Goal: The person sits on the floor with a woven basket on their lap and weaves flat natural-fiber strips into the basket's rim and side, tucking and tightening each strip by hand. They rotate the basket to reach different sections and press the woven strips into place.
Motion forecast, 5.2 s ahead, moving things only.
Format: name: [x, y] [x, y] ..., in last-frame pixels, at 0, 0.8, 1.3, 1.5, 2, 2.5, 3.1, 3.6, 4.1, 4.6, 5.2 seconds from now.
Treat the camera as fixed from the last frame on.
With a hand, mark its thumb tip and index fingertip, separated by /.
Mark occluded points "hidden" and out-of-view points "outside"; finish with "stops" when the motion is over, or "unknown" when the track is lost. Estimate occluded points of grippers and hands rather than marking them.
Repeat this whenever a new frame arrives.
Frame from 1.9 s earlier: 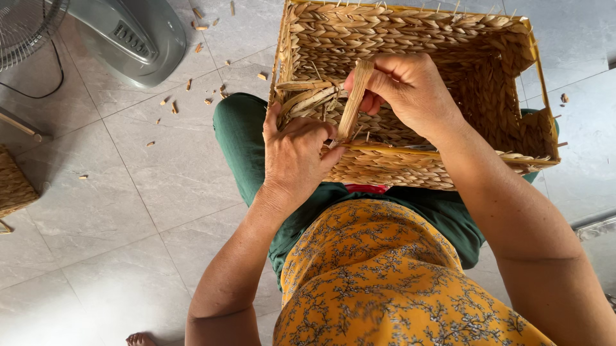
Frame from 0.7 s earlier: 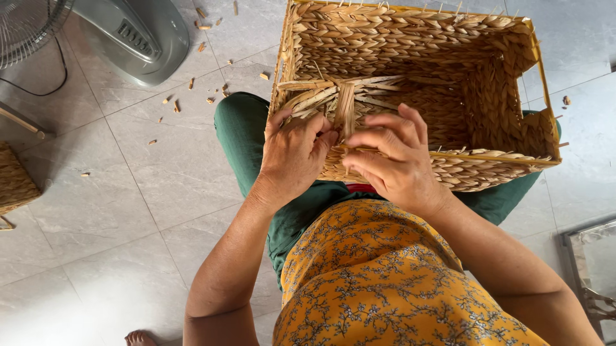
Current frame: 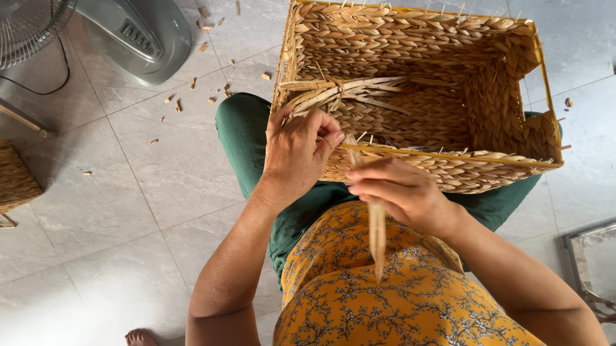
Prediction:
flat dried fiber strip: [373, 211] [358, 119] [357, 84] [355, 102] [349, 109] [346, 116] [348, 112] [353, 199] [392, 192] [383, 184] [367, 98]
left hand: [340, 133]/[334, 130] [343, 148]/[338, 136] [343, 147]/[334, 137] [343, 148]/[333, 136] [341, 150]/[328, 133] [339, 152]/[328, 137] [343, 137]/[333, 137] [348, 136]/[336, 137] [340, 148]/[353, 138] [349, 141]/[351, 137] [355, 142]/[341, 137]
right hand: [361, 202]/[352, 188] [373, 107]/[357, 103] [378, 44]/[374, 42] [363, 77]/[352, 80] [355, 86]/[345, 90] [348, 109]/[342, 118] [348, 159]/[349, 156] [377, 199]/[352, 188] [388, 216]/[383, 205] [364, 181]/[358, 173] [388, 71]/[376, 61]

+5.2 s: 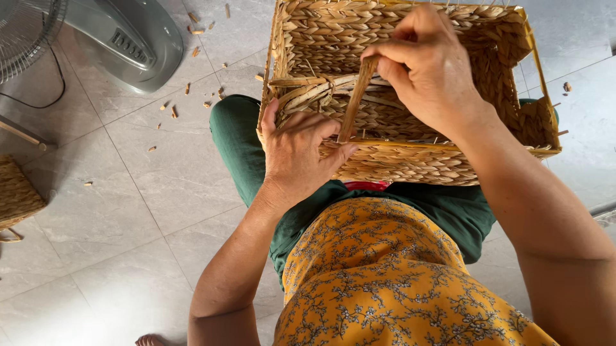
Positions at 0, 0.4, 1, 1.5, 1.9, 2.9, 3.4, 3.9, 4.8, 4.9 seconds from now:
flat dried fiber strip: [358, 94] [354, 104] [348, 116] [349, 116] [347, 176] [356, 208] [356, 80] [353, 112] [353, 120] [353, 121]
left hand: [349, 140]/[335, 135] [348, 148]/[330, 140] [344, 152]/[328, 144] [335, 135]/[332, 137] [342, 134]/[333, 137] [333, 148]/[348, 139] [350, 139]/[339, 136] [351, 150]/[338, 138] [350, 140]/[340, 135] [350, 139]/[340, 135]
right hand: [378, 66]/[365, 57] [362, 82]/[352, 80] [353, 107]/[345, 110] [369, 161]/[364, 147] [348, 231]/[344, 224] [353, 212]/[343, 201] [368, 68]/[351, 55] [364, 87]/[353, 87] [378, 122]/[380, 107] [375, 133]/[378, 118]

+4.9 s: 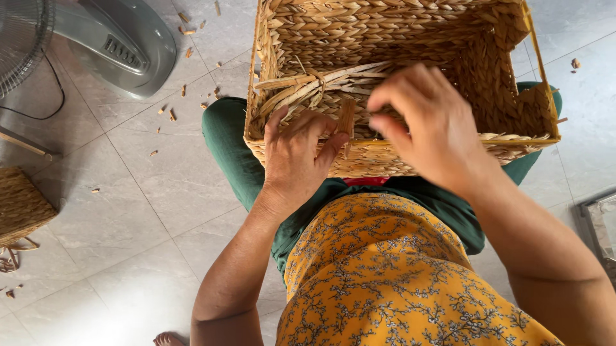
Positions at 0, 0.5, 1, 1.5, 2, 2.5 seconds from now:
flat dried fiber strip: [346, 117] [346, 174] [363, 165] [363, 194] [354, 81] [350, 110]
left hand: [345, 136]/[334, 132] [341, 137]/[329, 137] [341, 137]/[334, 136] [349, 156]/[356, 143] [348, 131]/[344, 136] [352, 142]/[341, 137]
right hand: [369, 128]/[371, 113] [353, 228]/[352, 224] [373, 188]/[364, 183] [361, 215]/[355, 205] [356, 69]/[357, 19] [362, 90]/[351, 83]

